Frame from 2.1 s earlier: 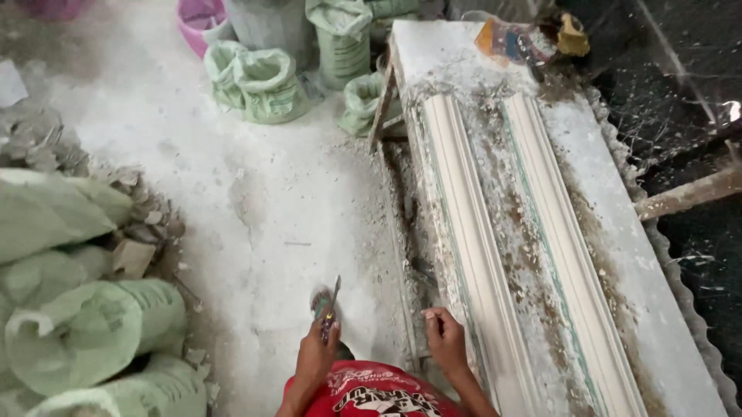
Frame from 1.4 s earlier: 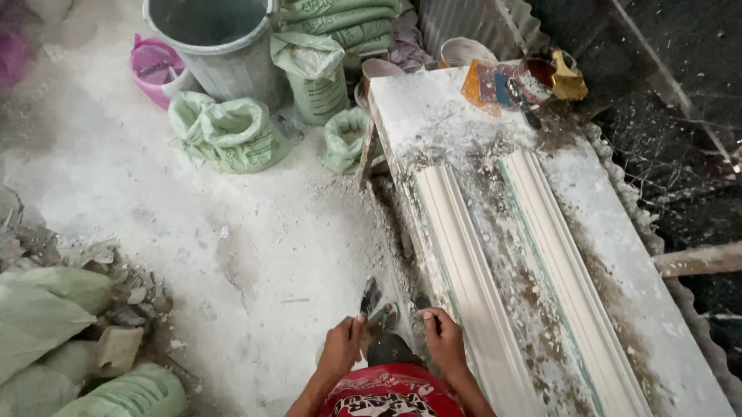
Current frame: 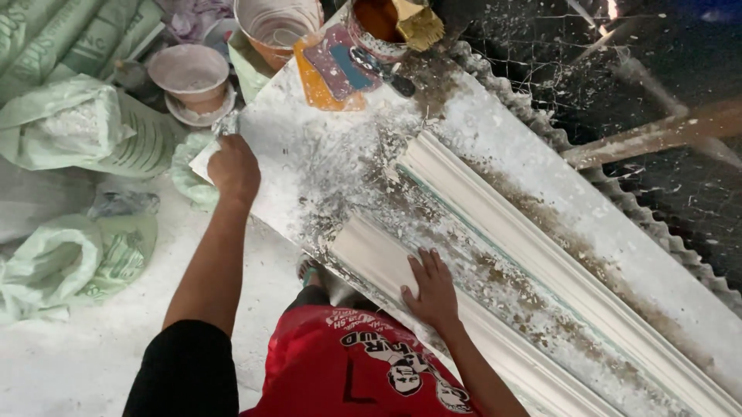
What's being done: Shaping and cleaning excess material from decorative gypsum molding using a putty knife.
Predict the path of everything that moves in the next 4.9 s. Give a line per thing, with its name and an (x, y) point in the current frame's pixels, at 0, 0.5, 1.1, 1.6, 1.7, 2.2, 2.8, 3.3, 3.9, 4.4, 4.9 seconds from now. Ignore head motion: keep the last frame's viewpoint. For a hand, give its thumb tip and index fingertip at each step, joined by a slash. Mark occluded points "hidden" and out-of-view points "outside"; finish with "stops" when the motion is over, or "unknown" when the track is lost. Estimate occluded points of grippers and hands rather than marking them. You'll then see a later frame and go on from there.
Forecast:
metal putty knife with dark handle: (226, 130) (227, 111) (281, 205) (315, 253) (318, 253) (331, 251) (334, 249) (335, 249) (340, 245) (329, 250) (334, 248)
left hand: (238, 148)/(233, 144) (239, 129)/(248, 125) (281, 228)/(266, 207) (303, 275)/(304, 256) (302, 272)/(304, 254) (318, 261)/(316, 259) (319, 258)/(319, 252) (322, 258)/(318, 253) (328, 254)/(326, 249) (321, 262)/(318, 245) (321, 259)/(320, 251)
right hand: (404, 287)/(412, 256) (405, 285)/(413, 255) (388, 270)/(396, 247) (345, 242)/(350, 209) (343, 245)/(354, 211) (342, 242)/(363, 210) stops

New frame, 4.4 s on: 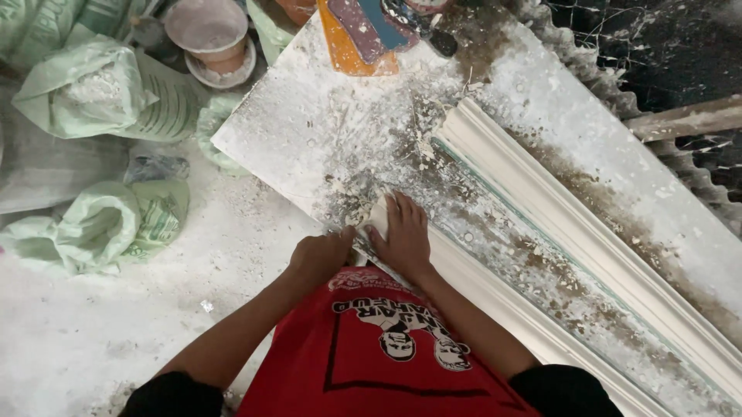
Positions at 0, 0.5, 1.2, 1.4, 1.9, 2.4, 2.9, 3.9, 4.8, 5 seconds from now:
metal putty knife with dark handle: (356, 237) (361, 235) (362, 233) (362, 234) (362, 232) (361, 225) (330, 224) (339, 227) (345, 237) (342, 236)
left hand: (348, 251)/(344, 233) (348, 247)/(346, 239) (346, 242)/(348, 234) (347, 244)/(347, 237) (348, 243)/(348, 235) (348, 236)/(349, 227) (325, 244)/(319, 227) (329, 252)/(329, 226) (337, 265)/(333, 238) (332, 264)/(330, 236)
right hand: (370, 227)/(391, 196) (373, 226)/(389, 197) (372, 226)/(389, 197) (371, 225)/(387, 195) (371, 226)/(385, 195) (368, 223)/(383, 193) (366, 195)/(364, 185) (376, 235)/(389, 213) (370, 218)/(374, 213) (367, 226)/(383, 221)

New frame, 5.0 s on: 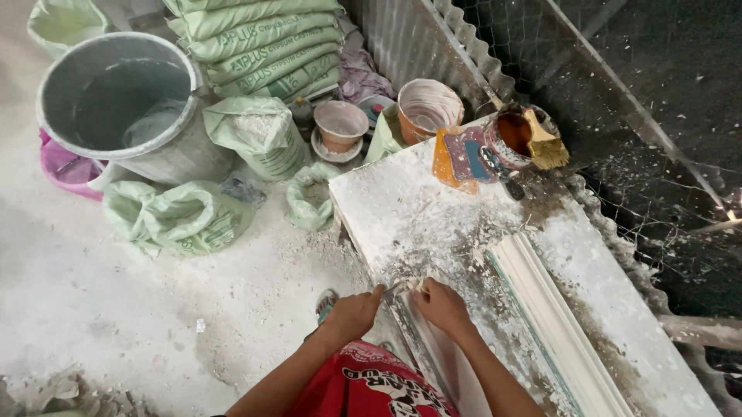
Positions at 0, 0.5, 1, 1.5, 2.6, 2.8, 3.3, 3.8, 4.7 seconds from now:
metal putty knife with dark handle: (388, 290) (389, 283) (392, 275) (398, 276) (410, 275) (399, 277) (408, 281) hidden hidden
left hand: (368, 308)/(379, 284) (365, 301)/(380, 278) (367, 291)/(382, 272) (377, 289)/(388, 274) (388, 279)/(397, 273) (375, 288)/(386, 277) (389, 288)/(393, 281) (397, 293)/(397, 284) (411, 292)/(407, 284)

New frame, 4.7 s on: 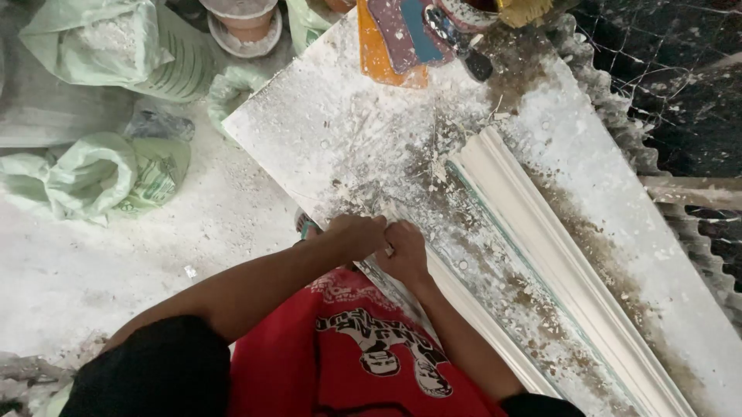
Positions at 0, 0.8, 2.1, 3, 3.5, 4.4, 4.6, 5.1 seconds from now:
metal putty knife with dark handle: hidden (383, 217) (342, 225) hidden hidden hidden (390, 205) (362, 217)
left hand: (380, 243)/(374, 231) (355, 238)/(364, 222) (336, 245)/(336, 226) (374, 233)/(372, 222) (376, 235)/(374, 219) (386, 228)/(381, 218) (372, 211)/(373, 206) (343, 232)/(348, 215)
right hand: (380, 243)/(389, 244) (379, 237)/(388, 230) (378, 230)/(390, 219) (375, 232)/(391, 224) (376, 239)/(393, 227) (381, 237)/(393, 225) (381, 234)/(392, 225) (371, 232)/(382, 223)

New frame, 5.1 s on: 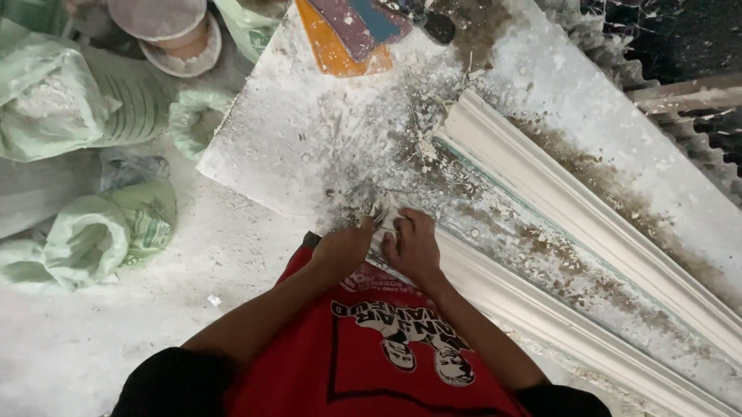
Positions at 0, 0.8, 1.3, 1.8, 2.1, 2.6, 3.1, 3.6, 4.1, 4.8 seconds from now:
metal putty knife with dark handle: (376, 220) (405, 175) (426, 144) (437, 133) (438, 122) (429, 134) (436, 127) (433, 120) (401, 138) (435, 128)
left hand: (362, 241)/(361, 222) (384, 231)/(379, 204) (411, 163)/(413, 142) (426, 144)/(422, 137) (430, 140)/(431, 133) (415, 154)/(415, 144) (421, 146)/(419, 138) (421, 152)/(422, 137) (403, 156)/(395, 145) (421, 146)/(421, 135)
right hand: (389, 234)/(397, 221) (388, 247)/(397, 224) (452, 136)/(481, 99) (444, 135)/(474, 95) (441, 131)/(473, 96) (456, 105)/(456, 81) (439, 103)/(433, 100) (446, 105)/(436, 103) (441, 107)/(438, 102) (446, 130)/(459, 87)

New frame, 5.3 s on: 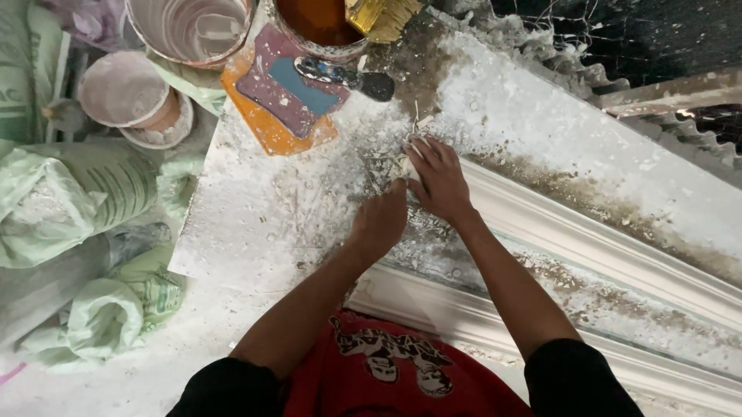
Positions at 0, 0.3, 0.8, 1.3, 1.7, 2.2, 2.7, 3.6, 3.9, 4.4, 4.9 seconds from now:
metal putty knife with dark handle: (402, 178) (380, 174) (366, 190) (370, 189) (401, 181) (409, 170) (401, 172) (411, 155) (414, 149) (400, 178) (385, 210)
left hand: (397, 202)/(397, 191) (377, 202)/(373, 192) (368, 214)/(359, 198) (367, 214)/(359, 195) (386, 204)/(386, 188) (398, 191)/(396, 184) (387, 198)/(391, 176) (414, 172)/(408, 150) (394, 165)/(396, 154) (420, 172)/(413, 167) (392, 223)/(382, 211)
right hand: (409, 182)/(406, 147) (402, 179)/(402, 152) (405, 159)/(398, 160) (413, 179)/(419, 169) (426, 168)/(424, 156) (429, 160)/(431, 153) (437, 172)/(439, 165) (427, 172)/(432, 168) (429, 174)/(434, 173) (432, 179)/(434, 167) (524, 238)/(508, 235)

